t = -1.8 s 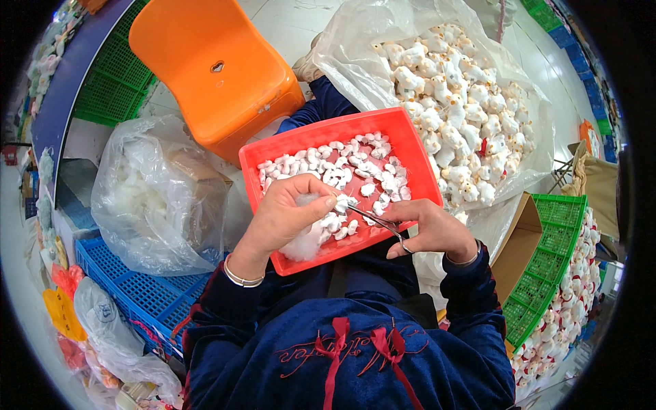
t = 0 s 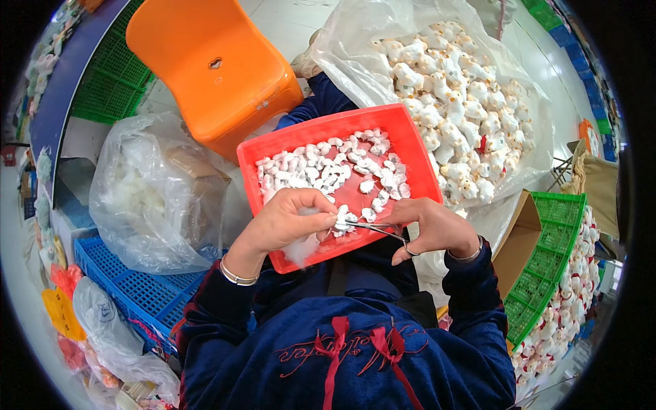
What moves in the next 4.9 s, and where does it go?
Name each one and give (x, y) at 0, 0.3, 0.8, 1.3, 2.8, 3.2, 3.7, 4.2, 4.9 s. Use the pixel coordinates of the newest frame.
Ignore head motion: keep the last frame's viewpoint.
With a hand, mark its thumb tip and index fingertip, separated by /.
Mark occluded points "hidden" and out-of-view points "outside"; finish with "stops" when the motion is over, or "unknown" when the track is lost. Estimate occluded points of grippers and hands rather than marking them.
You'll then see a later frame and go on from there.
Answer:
metal forceps: (377, 229) (379, 232) (381, 225) (391, 224) (396, 221) (386, 219) (379, 222) (375, 219) (378, 228)
small white plush piece: (341, 221) (339, 225) (336, 215) (354, 214) (340, 192) (346, 196) (347, 196) (348, 195) (345, 209)
left hand: (333, 219)/(335, 220) (328, 220)/(334, 218) (324, 208)/(324, 205) (353, 221)/(355, 215) (344, 192)/(340, 199) (339, 191)/(344, 194) (340, 190)/(345, 192) (341, 191)/(347, 193) (335, 205)/(348, 204)
right hand: (395, 265)/(379, 225) (388, 263)/(387, 238) (396, 252)/(407, 232) (403, 253)/(411, 234) (416, 239)/(419, 214) (397, 266)/(410, 242) (393, 262)/(411, 244) (385, 260)/(403, 243) (386, 265)/(383, 237)

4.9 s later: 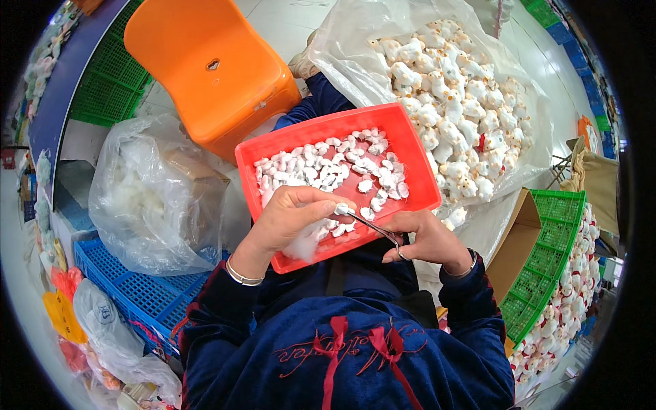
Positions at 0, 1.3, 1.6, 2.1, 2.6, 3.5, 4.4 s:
metal forceps: (376, 228) (384, 242) (388, 236) (393, 228) (393, 223) (359, 209) (346, 214)
small white plush piece: (342, 208) (346, 238) (350, 225) (354, 211) (350, 203) (318, 177) (311, 177)
left hand: (332, 205)/(345, 204) (338, 230)/(350, 225) (356, 232)/(359, 228) (356, 221)/(363, 206) (340, 202)/(345, 204) (320, 181)/(319, 181) (310, 180)/(311, 173)
right hand: (385, 264)/(381, 236) (396, 277)/(396, 255) (393, 271)/(399, 254) (405, 262)/(416, 248) (407, 258)/(424, 243) (373, 251)/(386, 238) (351, 262)/(363, 245)

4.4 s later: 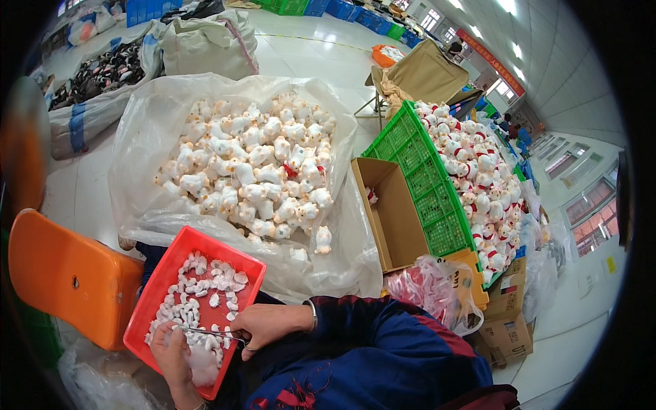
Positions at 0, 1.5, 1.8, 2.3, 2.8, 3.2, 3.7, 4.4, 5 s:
red plastic tray: (195, 307) (195, 307) (222, 327) (216, 318) (202, 329) (196, 329) stops
metal forceps: (213, 332) (218, 323) (233, 365) (201, 312) (201, 329) (205, 334) (238, 305) (215, 314) (213, 324)
small white plush piece: (175, 327) (189, 333) (161, 343) (157, 330) (148, 351) (148, 326) (158, 325) (174, 325) (171, 335)
tuft of white stuffing: hidden hidden hidden hidden hidden (179, 341) (198, 308) (194, 325) (189, 337)
left hand: (176, 329)/(173, 324) (180, 330)/(187, 328) (153, 342)/(159, 340) (148, 334)/(153, 330) (141, 353)/(147, 352) (139, 328)/(143, 322) (151, 329)/(154, 322) (174, 327)/(177, 323) (175, 336)/(176, 333)
right hand: (247, 358)/(247, 339) (244, 331)/(235, 315) (253, 373)/(252, 354) (233, 333)/(214, 309) (231, 341)/(207, 317) (230, 334)/(210, 321) (252, 326)/(235, 316) (240, 324)/(230, 309) (241, 329)/(228, 317)

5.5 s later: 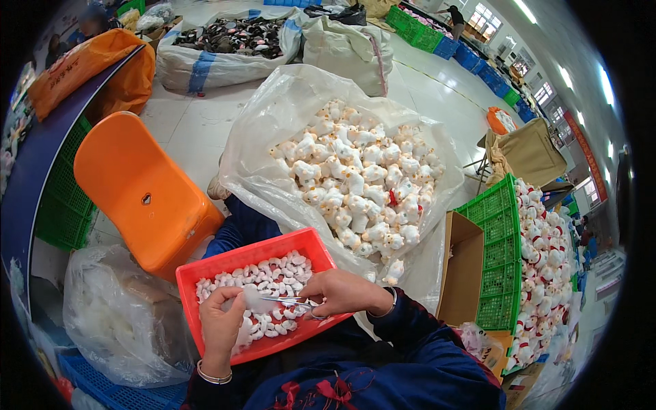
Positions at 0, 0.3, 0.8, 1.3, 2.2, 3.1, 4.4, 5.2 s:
metal forceps: (287, 300) (287, 302) (277, 306) (277, 296) (277, 305) (299, 285) (298, 299) (309, 304)
small white plush piece: (241, 294) (242, 295) (232, 298) (236, 294) (231, 294) (241, 286) (262, 294) (270, 297)
tuft of white stuffing: (256, 300) (258, 302) (247, 304) (247, 287) (246, 300) (269, 274) (276, 300) (285, 304)
left hand: (243, 295)/(243, 294) (245, 298)/(244, 297) (235, 299)/(236, 296) (234, 295)/(235, 294) (232, 296)/(234, 294) (238, 289)/(243, 282) (261, 298)/(267, 296) (272, 306)/(275, 300)
right hand: (310, 315)/(305, 302) (309, 317)/(303, 303) (297, 326)/(285, 308) (294, 319)/(289, 302) (300, 319)/(292, 308) (315, 307)/(314, 289) (317, 316)/(310, 299) (322, 318)/(312, 300)

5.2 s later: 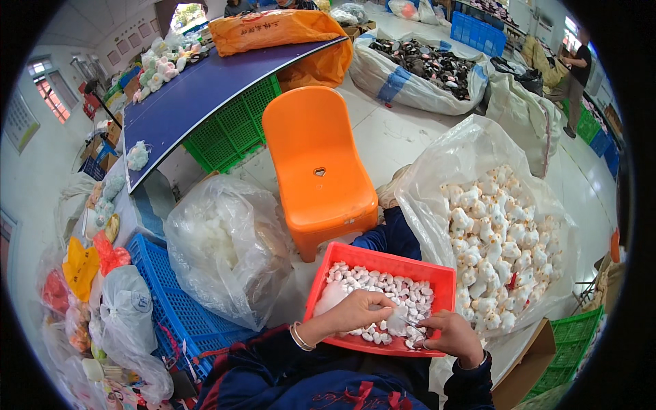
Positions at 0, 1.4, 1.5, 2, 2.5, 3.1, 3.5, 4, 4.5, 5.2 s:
metal forceps: (416, 329) (406, 304) (406, 307) (409, 311) (402, 309) (404, 311) (408, 303) (405, 307) (408, 294) (403, 299)
small white plush piece: (393, 306) (368, 294) (376, 296) (377, 295) (368, 289) (377, 295) (372, 288) (381, 292) (368, 273) (378, 282)
tuft of white stuffing: (398, 319) (380, 302) (387, 305) (385, 304) (377, 296) (385, 299) (380, 291) (387, 296) (377, 276) (383, 285)
left hand: (391, 314)/(394, 311) (372, 294)/(371, 296) (378, 296)/(378, 297) (377, 294)/(379, 295) (369, 288)/(368, 289) (377, 292)/(377, 295) (371, 287)/(372, 290) (382, 294)/(382, 297) (366, 271)/(368, 274) (374, 282)/(378, 280)
right hand: (417, 346)/(420, 327) (415, 332)/(420, 299) (412, 335)/(418, 300) (416, 330)/(418, 312) (413, 339)/(416, 315) (412, 330)/(415, 315) (416, 331)/(423, 299) (416, 328)/(417, 314) (417, 326)/(429, 285) (415, 320)/(416, 294)

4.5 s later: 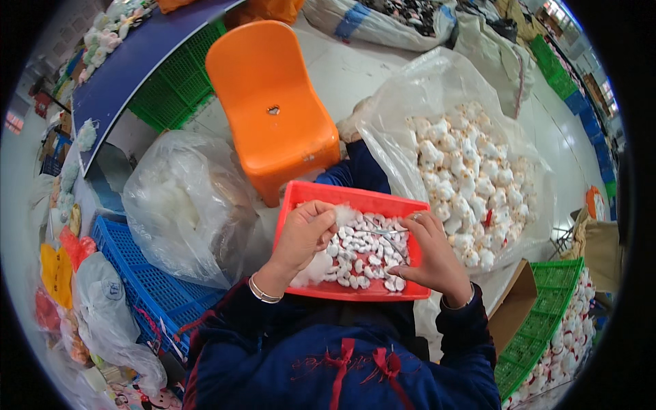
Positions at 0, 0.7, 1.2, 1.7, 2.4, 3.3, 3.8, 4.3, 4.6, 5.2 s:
metal forceps: (381, 234) (376, 239) (373, 239) (382, 234) (381, 230) (360, 246) (359, 230) stops
small white plush piece: (334, 213) (347, 222) (343, 217) (339, 217) (342, 216) (351, 209) (342, 200) (336, 200) stops
left hand: (331, 211)/(335, 214) (342, 222)/(346, 220) (341, 221)/(344, 217) (338, 217)/(342, 218) (340, 217)/(343, 218) (350, 215)/(350, 206) (340, 209)/(343, 199) (335, 209)/(337, 203) stops
right hand: (395, 268)/(404, 223) (392, 262)/(391, 233) (387, 268)/(387, 243) (396, 264)/(397, 227) (401, 259)/(399, 224) (355, 276)/(350, 277) (361, 259)/(369, 242) (366, 262)/(377, 237) stops

